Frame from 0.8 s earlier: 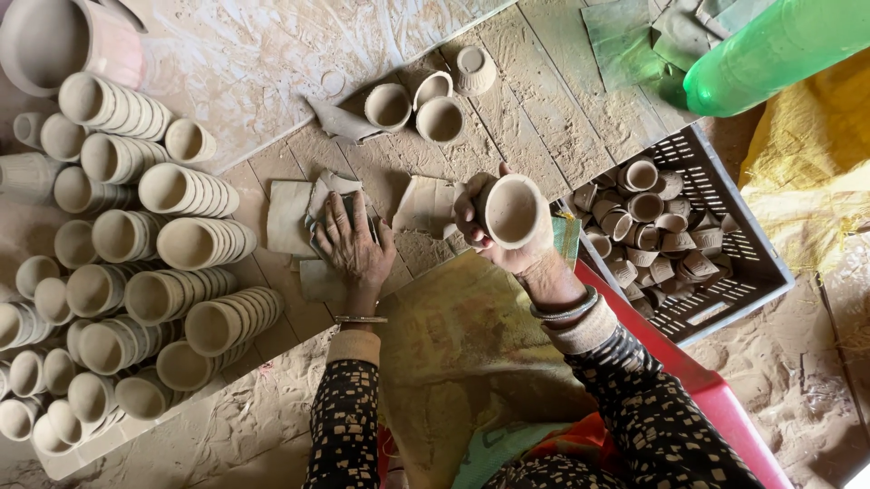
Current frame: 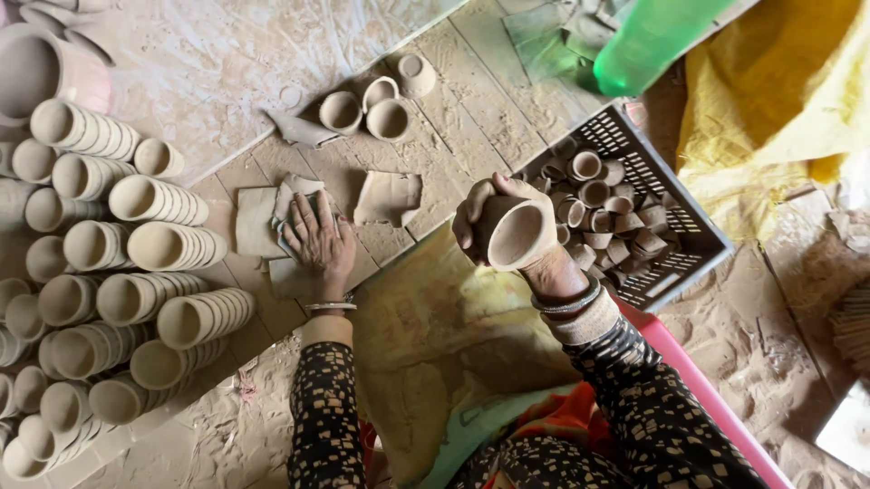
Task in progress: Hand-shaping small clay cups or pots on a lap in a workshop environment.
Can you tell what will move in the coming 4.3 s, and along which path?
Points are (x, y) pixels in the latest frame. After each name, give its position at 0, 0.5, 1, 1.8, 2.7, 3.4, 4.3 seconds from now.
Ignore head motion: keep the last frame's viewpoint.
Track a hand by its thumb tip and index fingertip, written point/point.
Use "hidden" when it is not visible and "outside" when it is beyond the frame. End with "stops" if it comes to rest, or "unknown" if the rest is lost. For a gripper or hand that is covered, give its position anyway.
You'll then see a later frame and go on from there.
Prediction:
small ribbed clay cup: (518, 232) (518, 254) (513, 345) (505, 352) (501, 378) (505, 356) (507, 373)
worn piece of sandpaper: (302, 208) (320, 285) (456, 358) (455, 370) hidden hidden hidden
left hand: (341, 219)/(318, 192) (340, 281)/(311, 255) (415, 354)/(439, 316) (436, 399)/(444, 328) (451, 344)/(442, 290) (450, 363)/(438, 304) (474, 395)/(444, 341)
right hand: (501, 172)/(477, 217) (561, 235)/(506, 231) (544, 342)/(501, 315) (524, 370)/(512, 351) (520, 386)/(507, 381) (525, 374)/(518, 367) (526, 387)/(523, 386)

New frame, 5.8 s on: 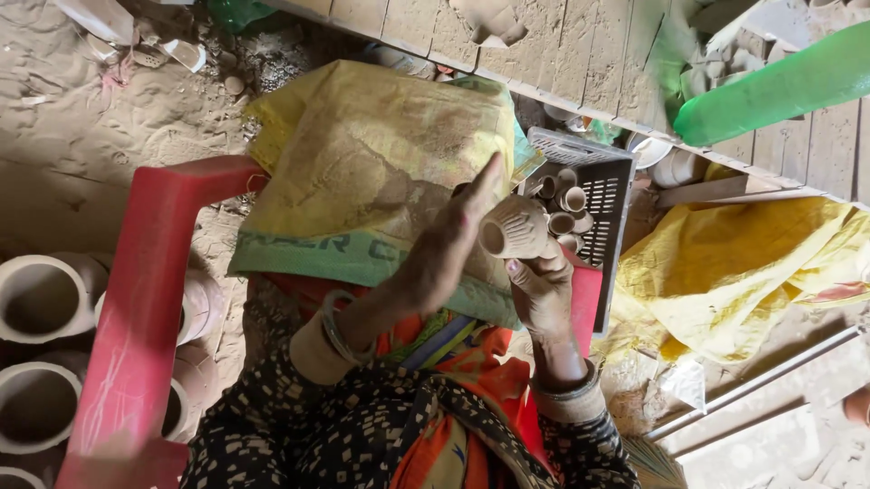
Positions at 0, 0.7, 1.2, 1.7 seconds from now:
small ribbed clay cup: (514, 228) (473, 253) (494, 241) hidden
left hand: (473, 218)/(502, 163) (498, 196)/(515, 150) (485, 178)/(515, 159) (531, 236)/(542, 177)
right hand: (510, 261)/(518, 228) (480, 275)/(477, 266) (490, 271)/(494, 251) (498, 263)/(501, 255)

